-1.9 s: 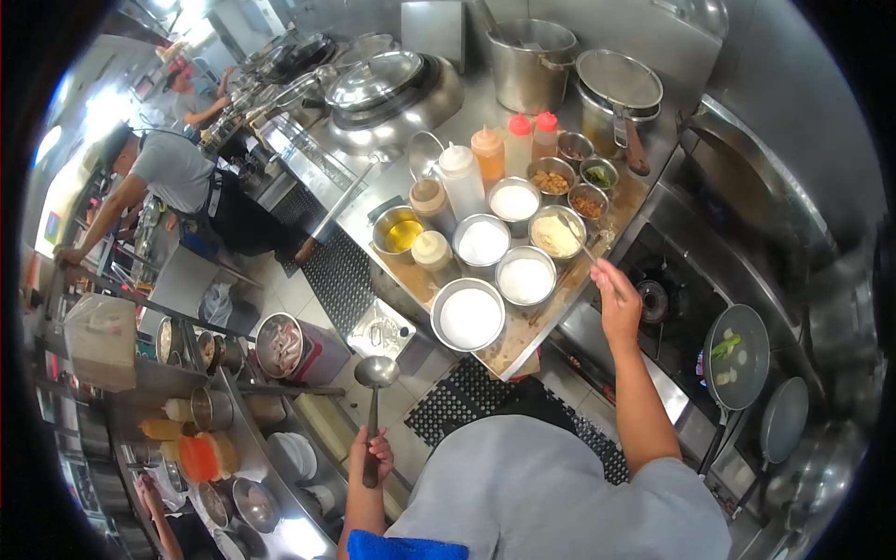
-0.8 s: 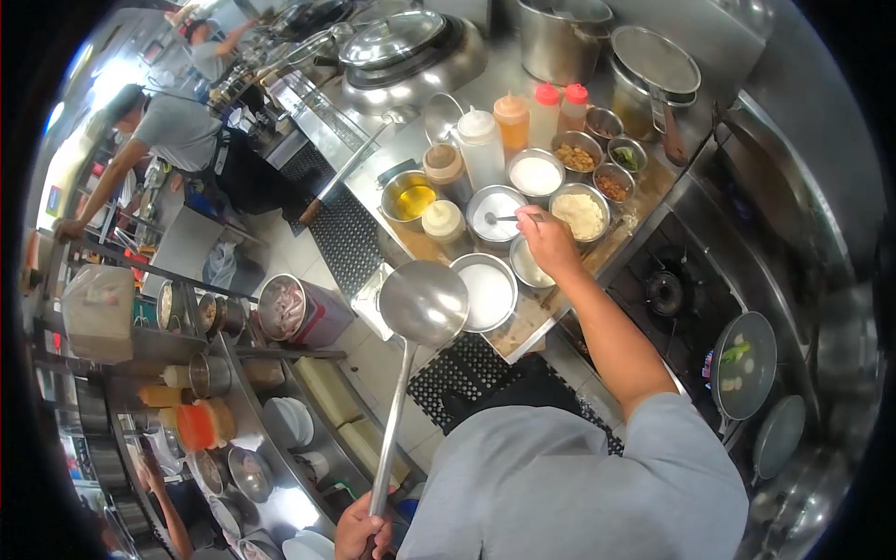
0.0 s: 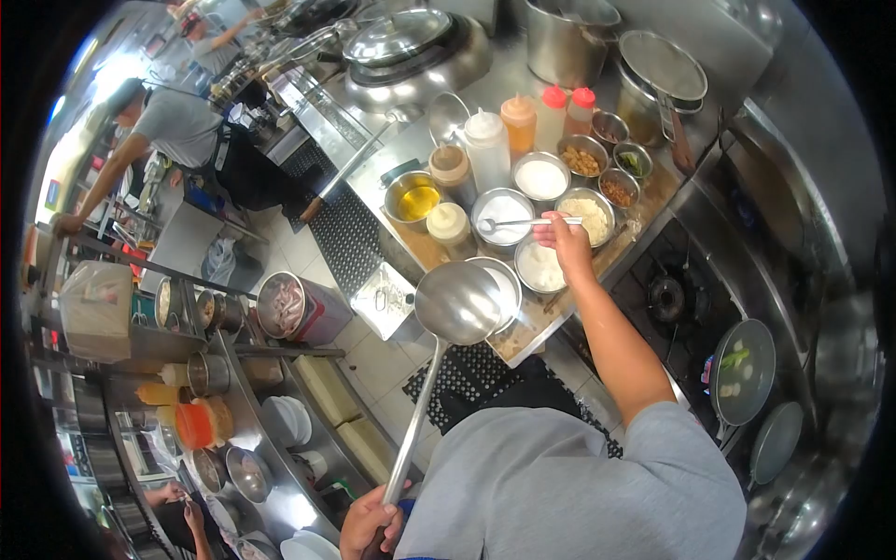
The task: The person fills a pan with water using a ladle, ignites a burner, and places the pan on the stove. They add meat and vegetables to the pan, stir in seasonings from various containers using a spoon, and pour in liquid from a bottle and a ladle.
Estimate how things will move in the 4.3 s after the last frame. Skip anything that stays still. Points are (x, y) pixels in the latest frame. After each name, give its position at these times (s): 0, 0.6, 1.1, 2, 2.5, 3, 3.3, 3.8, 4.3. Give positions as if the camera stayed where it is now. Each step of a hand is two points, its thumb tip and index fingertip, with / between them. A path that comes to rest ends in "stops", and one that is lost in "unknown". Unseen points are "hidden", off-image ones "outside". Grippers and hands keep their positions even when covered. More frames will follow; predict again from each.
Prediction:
long steel ladle: (428, 381) (434, 370) (447, 355) (458, 357) (455, 363) (454, 365) (451, 365) (446, 362) (445, 361)
small metal spoon: (525, 223) (533, 222) (559, 234) (544, 269) (541, 270) (559, 244) (569, 217) (573, 261) (578, 268)
left hand: (394, 502)/(408, 483) (384, 479)/(413, 470) (391, 451)/(424, 448) (400, 445)/(438, 445) (401, 448)/(438, 445) (401, 450)/(438, 448) (400, 456)/(433, 454) (395, 456)/(426, 450) (398, 454)/(428, 449)
right hand: (554, 211)/(541, 213) (570, 216)/(556, 216) (596, 229)/(579, 228) (577, 269)/(562, 264) (578, 270)/(563, 265) (599, 242)/(581, 237) (595, 227)/(586, 220) (592, 257)/(584, 256) (610, 261)/(596, 262)

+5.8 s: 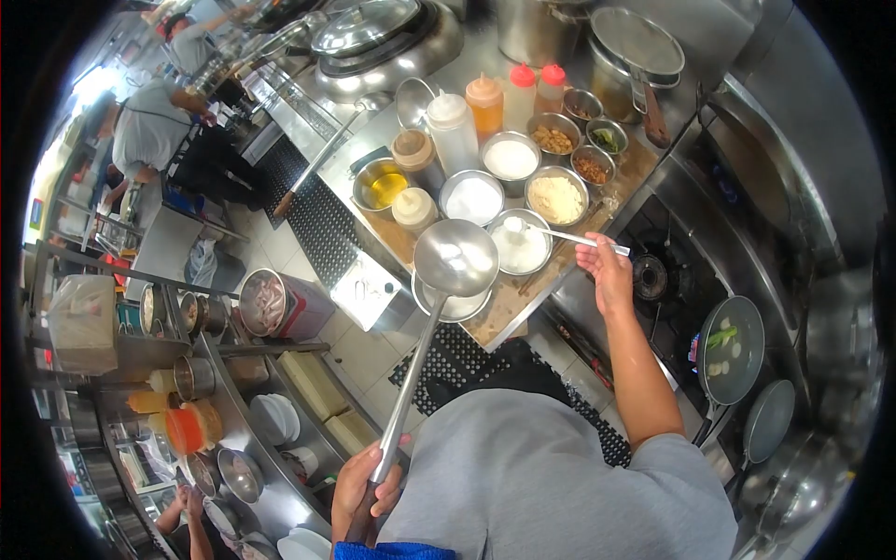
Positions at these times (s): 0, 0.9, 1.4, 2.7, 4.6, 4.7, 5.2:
long steel ladle: (420, 350) (433, 345) (434, 345) (434, 338) (448, 336) (451, 335) (460, 331)
small metal spoon: hidden (537, 240) (538, 243) (591, 207) (598, 215) stops
left hand: (374, 445)/(406, 438) (381, 439)/(415, 435) (383, 439)/(419, 435) (372, 449)/(405, 443) (389, 440)/(424, 436) (391, 438)/(428, 434) (396, 433)/(430, 431)

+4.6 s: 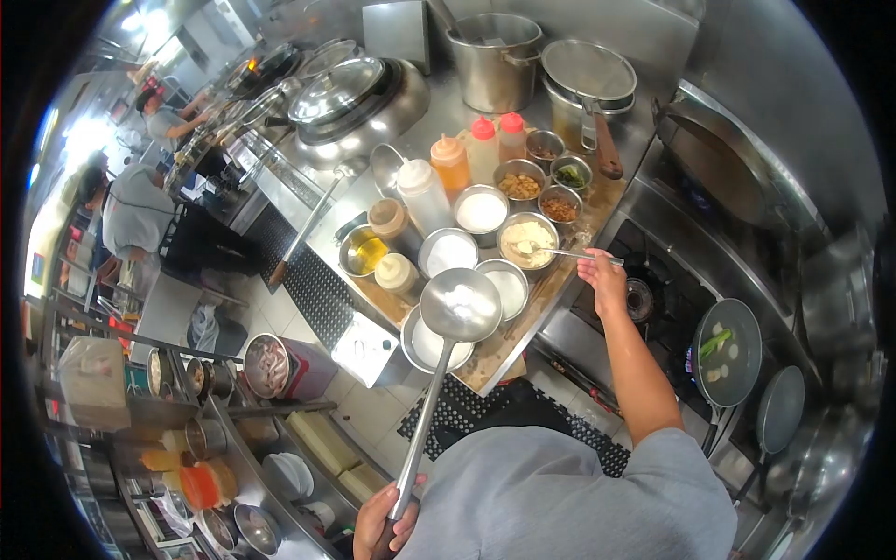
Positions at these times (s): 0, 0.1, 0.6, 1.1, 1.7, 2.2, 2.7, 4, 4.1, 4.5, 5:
long steel ladle: (434, 388) (436, 386) (444, 382) (444, 379) (445, 376) (440, 380) (441, 382) (680, 377) (711, 399) (734, 425) (732, 418)
small metal spoon: (567, 253) (569, 254) (568, 256) (565, 254) (556, 254) (566, 263) (545, 279) stops
right hand: (599, 248)/(587, 248) (602, 249)/(591, 249) (590, 247)/(580, 249) (597, 248)/(586, 248) (595, 245)/(580, 245) (571, 268)/(565, 259) (553, 298)/(552, 272) (628, 473)/(632, 456) (664, 477)/(667, 465) (702, 476)/(705, 471) (706, 474)/(707, 472)

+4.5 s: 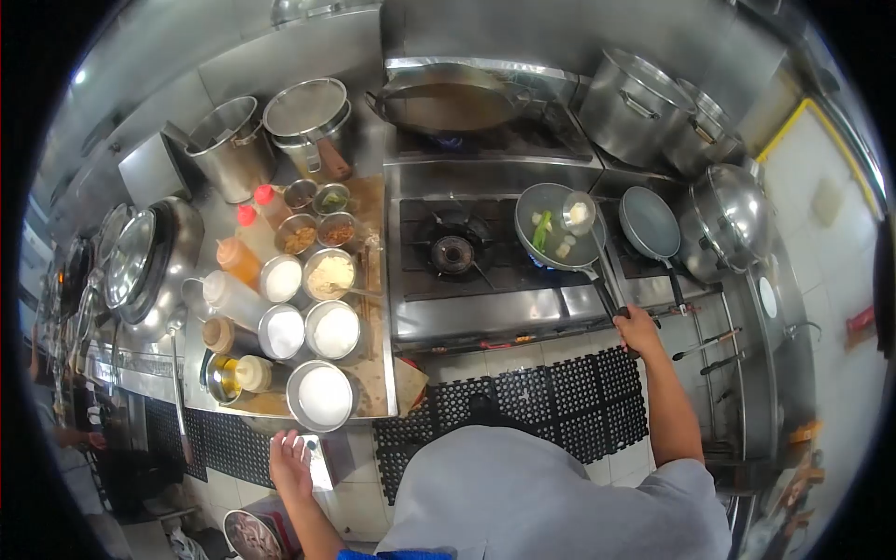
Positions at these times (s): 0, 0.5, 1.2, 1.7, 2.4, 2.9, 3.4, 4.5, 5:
long steel ladle: (603, 263) (604, 261) (616, 256) (611, 272) (632, 258) (637, 244) (651, 246) (641, 246) (628, 245)
squeeze bottle of brown sauce with cream cap: (260, 375) (260, 375) (260, 375) (261, 374) (242, 402) (445, 263) (524, 237) (533, 217) (311, 296)
left hand: (273, 437)/(281, 428) (303, 421)/(306, 418) (269, 399)/(246, 395) (277, 373)/(245, 369) (246, 392)/(214, 394) (468, 285)/(438, 249) (541, 249)/(546, 215) (554, 226)/(531, 193) (347, 291)/(278, 277)
right hand: (617, 316)/(618, 311) (625, 314)/(625, 311) (634, 302)/(632, 300) (631, 325)/(635, 316) (653, 300)/(652, 304) (668, 300)/(668, 281) (668, 311)/(667, 292) (664, 306)/(660, 292) (652, 307)/(651, 287)

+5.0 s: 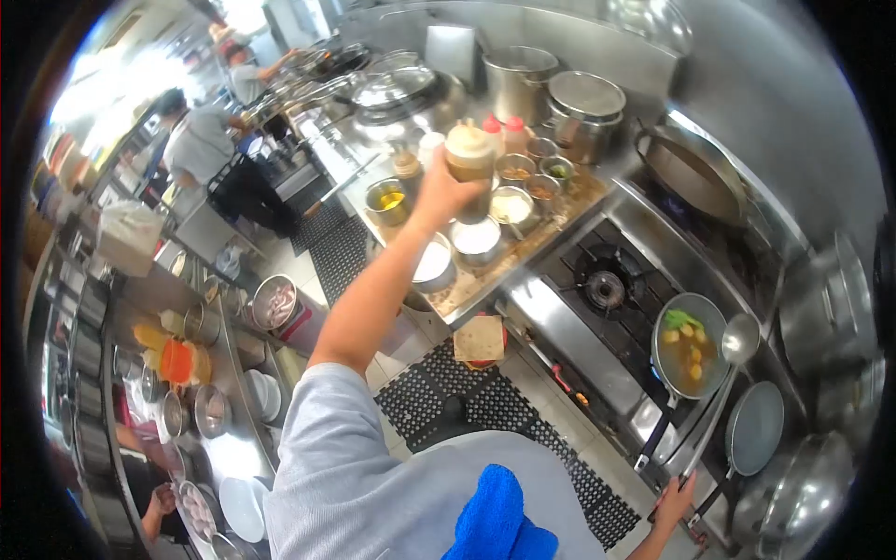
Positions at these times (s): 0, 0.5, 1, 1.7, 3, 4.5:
long steel ladle: (718, 406) (743, 373) (614, 121) (275, 276) (188, 325) (182, 326)
squeeze bottle of brown sauce with cream cap: (470, 171) (392, 207) (406, 214) stops
left hand: (488, 179)/(461, 141) (400, 210)/(380, 189) (403, 232)/(382, 206) (222, 341)/(226, 341) (279, 360)/(286, 361) (200, 336)/(200, 338)
right hand: (678, 475)/(697, 463) (678, 454)/(671, 456) (610, 311)/(610, 282) (328, 315)/(327, 303) (206, 336)/(214, 324) (199, 331)/(207, 323)

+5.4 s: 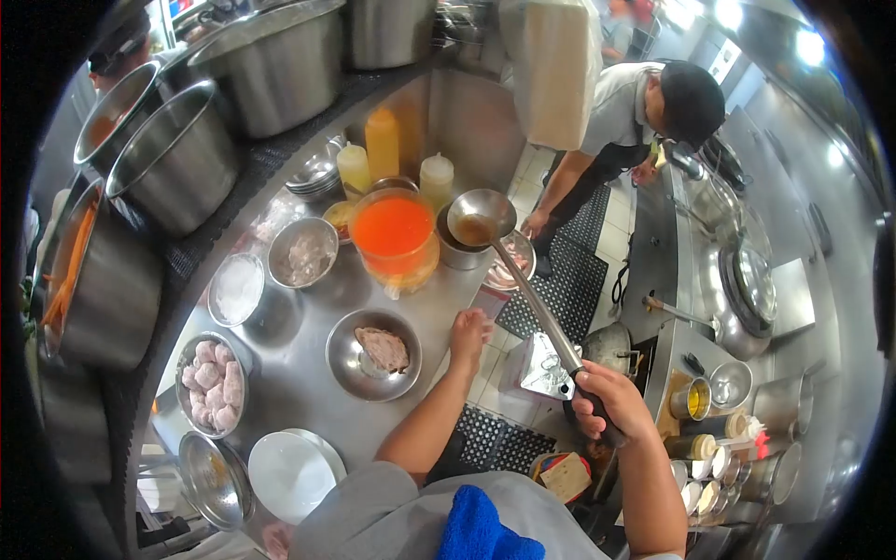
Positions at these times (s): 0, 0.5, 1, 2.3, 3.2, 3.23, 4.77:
long steel ladle: (526, 291) (595, 389) outside outside outside outside outside
left hand: (481, 309)/(481, 308) (516, 415)/(516, 416) (484, 494)/(478, 489) (490, 525)/(487, 522) (486, 524)/(482, 520) (485, 524)/(481, 520) (443, 522)/(439, 519)
right hand: (583, 372)/(570, 369) (637, 509)/(622, 491) outside outside outside outside outside

